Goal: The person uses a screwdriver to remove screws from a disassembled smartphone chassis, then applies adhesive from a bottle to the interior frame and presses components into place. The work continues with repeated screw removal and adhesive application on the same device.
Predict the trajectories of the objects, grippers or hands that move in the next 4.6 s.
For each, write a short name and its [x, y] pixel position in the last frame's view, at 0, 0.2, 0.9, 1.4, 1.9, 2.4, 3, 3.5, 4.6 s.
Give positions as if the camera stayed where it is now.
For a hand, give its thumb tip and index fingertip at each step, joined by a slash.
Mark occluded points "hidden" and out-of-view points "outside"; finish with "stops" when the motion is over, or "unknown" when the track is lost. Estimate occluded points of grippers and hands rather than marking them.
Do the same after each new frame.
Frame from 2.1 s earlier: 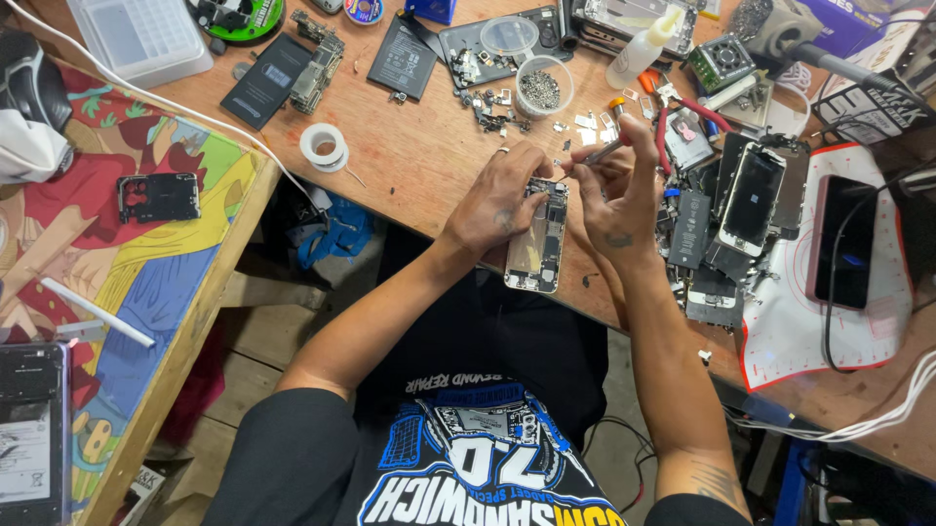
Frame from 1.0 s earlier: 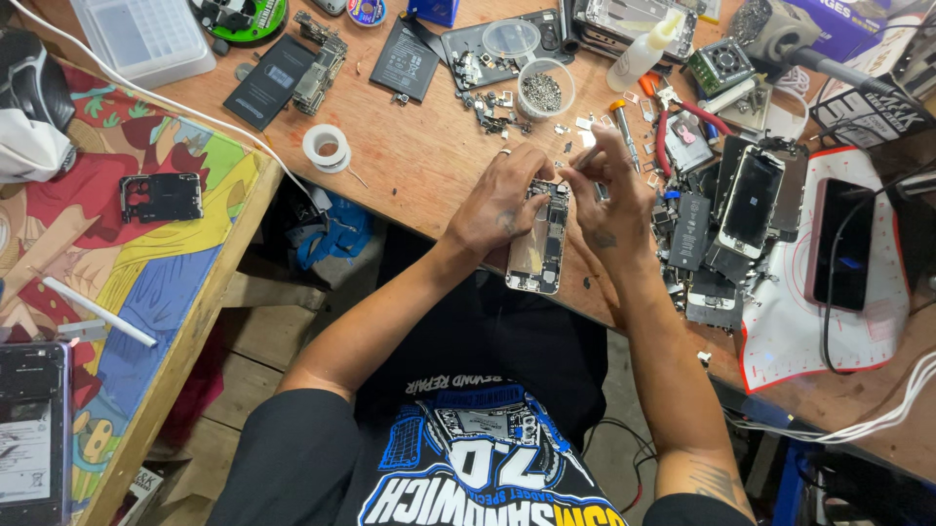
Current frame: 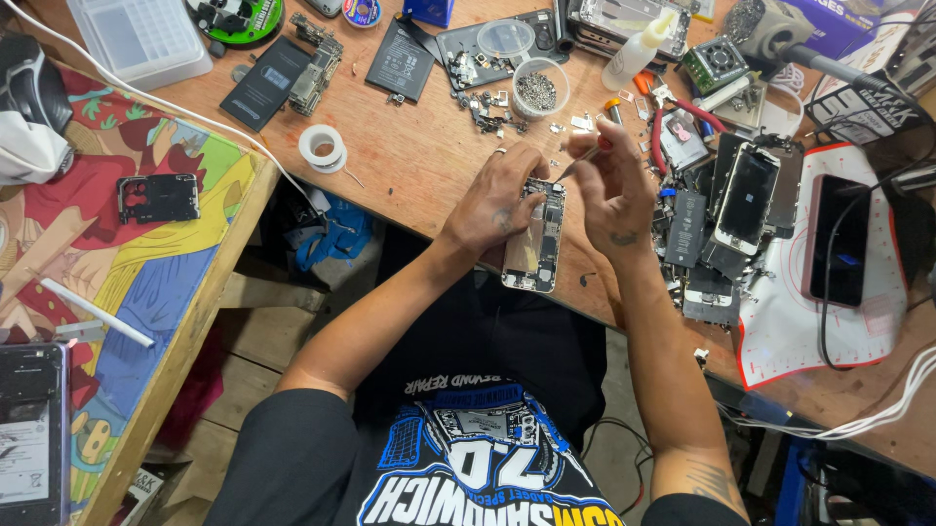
red-capped precision screwdriver: [584, 156] [586, 158] [586, 160] [592, 155] [606, 154] [614, 153] [630, 151] [627, 144] [569, 109]
left hand: [545, 197]/[539, 176] [544, 197]/[541, 175] [543, 200]/[542, 177] [542, 200]/[542, 174] [554, 186]/[547, 183] [565, 182]/[553, 182] [544, 138]/[546, 142] [537, 139]/[531, 142] [526, 144]/[520, 143]
right hand: [578, 166]/[597, 127] [585, 161]/[599, 125] [568, 166]/[596, 130] [593, 159]/[616, 119] [608, 155]/[638, 120] [617, 152]/[649, 115] [628, 149]/[661, 113] [626, 154]/[651, 105] [568, 98]/[575, 106]

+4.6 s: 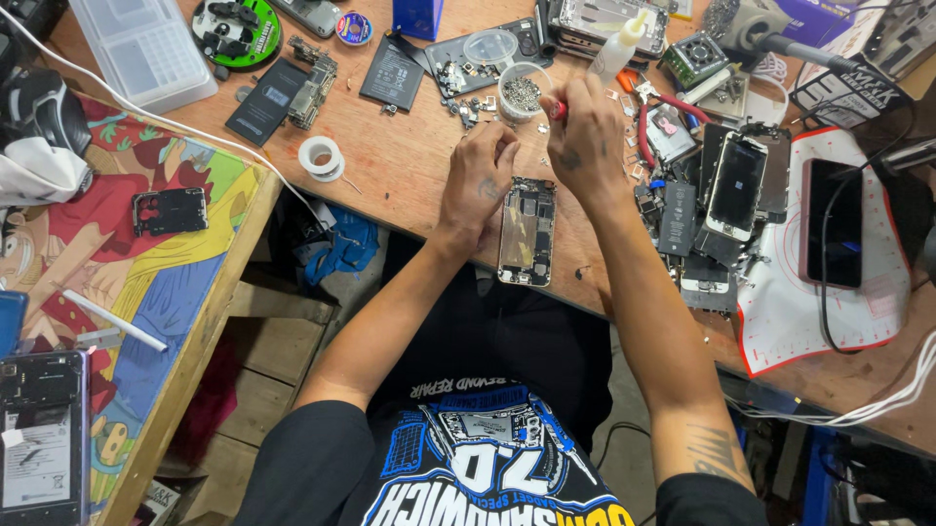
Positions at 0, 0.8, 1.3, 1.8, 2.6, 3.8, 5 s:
red-capped precision screwdriver: [554, 110] [552, 46] [579, 65] [594, 169] [557, 200] [561, 204] [570, 200]
left hand: [516, 144]/[510, 144] [656, 467]/[689, 435] [600, 499]/[660, 478] [536, 196]/[539, 187] [534, 188]/[538, 180] stops
right hand: [552, 99]/[560, 106] [543, 49]/[549, 60] [567, 80]/[559, 85] [583, 170]/[582, 173] [558, 203]/[555, 181] [557, 189]/[554, 180] [566, 196]/[567, 170]

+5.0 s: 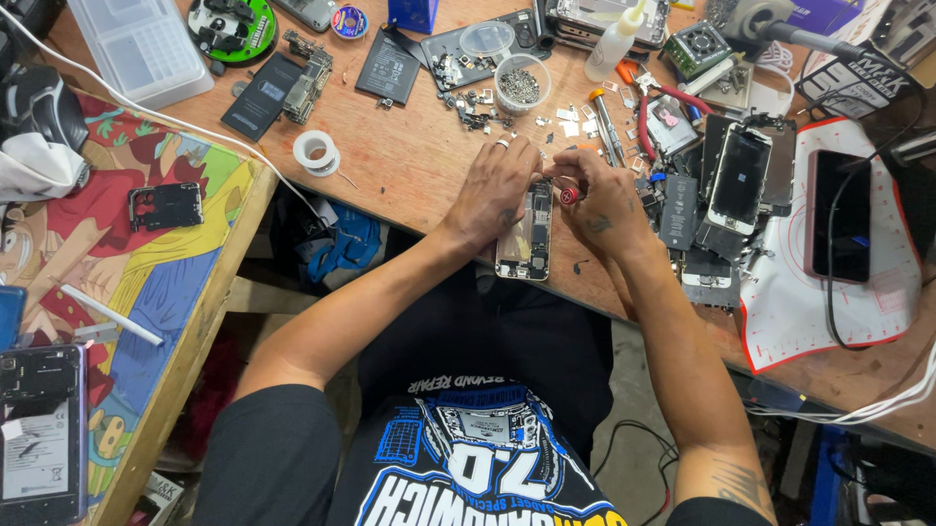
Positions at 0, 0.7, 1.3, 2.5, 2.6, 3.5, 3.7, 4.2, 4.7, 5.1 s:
red-capped precision screwdriver: [563, 190] [556, 187] [550, 194] [501, 130] [496, 132] [597, 137] [591, 144] [585, 149] [584, 152] [574, 145]
left hand: [529, 178]/[531, 169] [530, 179]/[533, 171] [513, 182]/[533, 156] [458, 142]/[462, 132] [457, 142]/[460, 132] [517, 179]/[516, 166] [520, 183]/[516, 169] [508, 180]/[513, 163] stops
right hand: [559, 186]/[560, 159] [555, 178]/[556, 156] [545, 177]/[543, 164] [509, 124]/[498, 110] [508, 135]/[493, 112] [576, 139]/[586, 124] [568, 147]/[603, 101] [562, 155]/[595, 105] [559, 158]/[596, 107] [558, 156]/[573, 108]

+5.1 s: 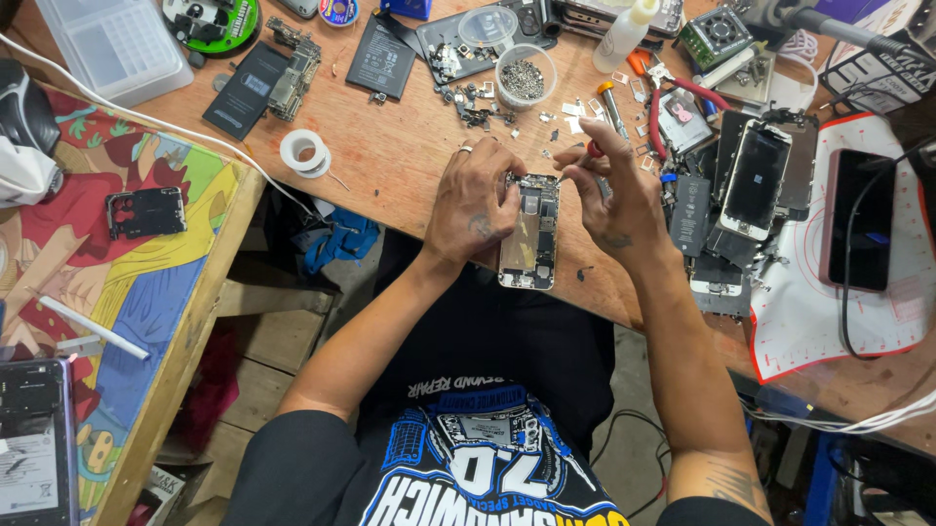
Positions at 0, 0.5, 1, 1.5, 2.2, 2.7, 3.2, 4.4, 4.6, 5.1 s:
red-capped precision screwdriver: [584, 158] [589, 155] [588, 164] [589, 161] [587, 161] [591, 157] [602, 156] [628, 147] [628, 150] [591, 158]
left hand: [512, 189]/[517, 172] [514, 192]/[517, 172] [510, 193]/[511, 167] [516, 195]/[524, 184] [532, 199]/[521, 192] [534, 199]/[524, 183] [548, 196]/[547, 181] [540, 170]/[541, 174] [528, 169]/[538, 164] [525, 182]/[530, 177]
right hand: [566, 168]/[584, 119] [584, 156]/[601, 108] [574, 161]/[596, 123] [573, 162]/[597, 123] [576, 164]/[597, 121] [585, 164]/[617, 109] [594, 159]/[635, 113] [620, 151]/[665, 105] [617, 154]/[666, 108] [578, 164]/[612, 121]

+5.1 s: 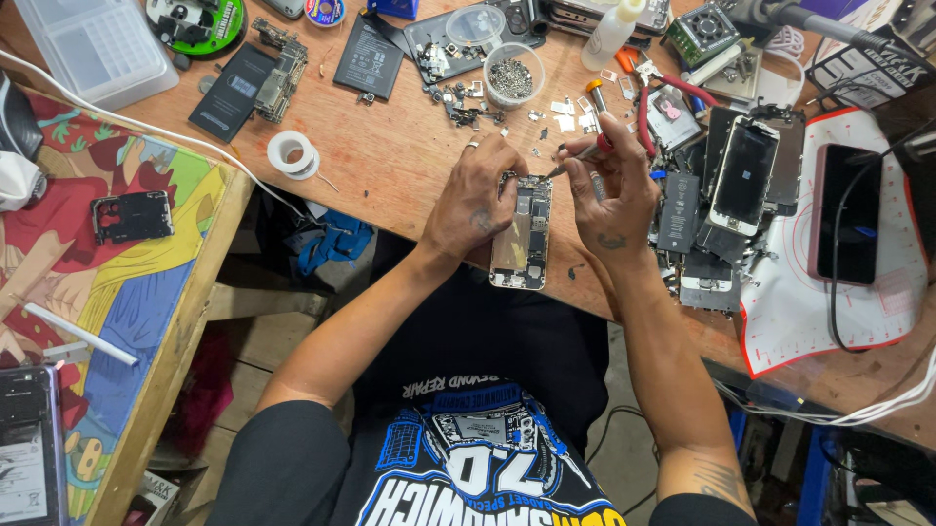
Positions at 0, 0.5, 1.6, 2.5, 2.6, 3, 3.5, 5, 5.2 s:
red-capped precision screwdriver: [581, 155] [575, 157] [571, 153] [568, 156] [570, 155] [573, 151] [585, 149] [613, 133] [600, 142]
left hand: [515, 179]/[521, 175] [514, 180]/[518, 175] [514, 181]/[530, 180] [508, 179]/[525, 178] [508, 182]/[517, 175] [513, 178]/[523, 174] [518, 181]/[524, 173] [504, 132]/[506, 131] [521, 204]/[515, 194]
right hand: [568, 161]/[601, 118] [560, 159]/[590, 117] [568, 157]/[591, 114] [558, 164]/[579, 121] [559, 164]/[581, 119] [564, 160]/[590, 112] [570, 158]/[612, 107] [595, 143]/[663, 89] [584, 145]/[642, 90]

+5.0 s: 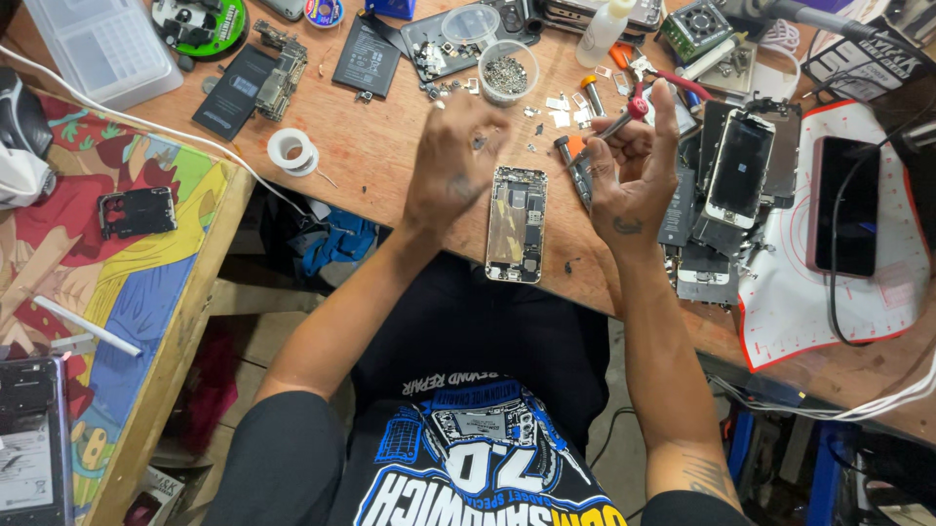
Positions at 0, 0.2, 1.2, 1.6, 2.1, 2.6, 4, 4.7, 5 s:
red-capped precision screwdriver: [610, 130] [597, 139] [588, 148] [594, 149] [591, 150] [575, 164] [565, 166] [563, 177] [557, 167]
left hand: [503, 131]/[505, 130] [521, 201]/[514, 191] [520, 181]/[517, 171] [521, 177]/[514, 175] [518, 172]/[512, 172] [513, 187]/[510, 174] [505, 182]/[516, 167] [517, 179]/[517, 165] [526, 187]/[518, 164]
right hand: [592, 140]/[658, 86] [582, 143]/[638, 88] [571, 149]/[615, 97] [579, 149]/[625, 97] [573, 153]/[609, 107] [562, 169]/[570, 133] [564, 172]/[563, 153] [557, 187]/[549, 160] [527, 216]/[545, 172]

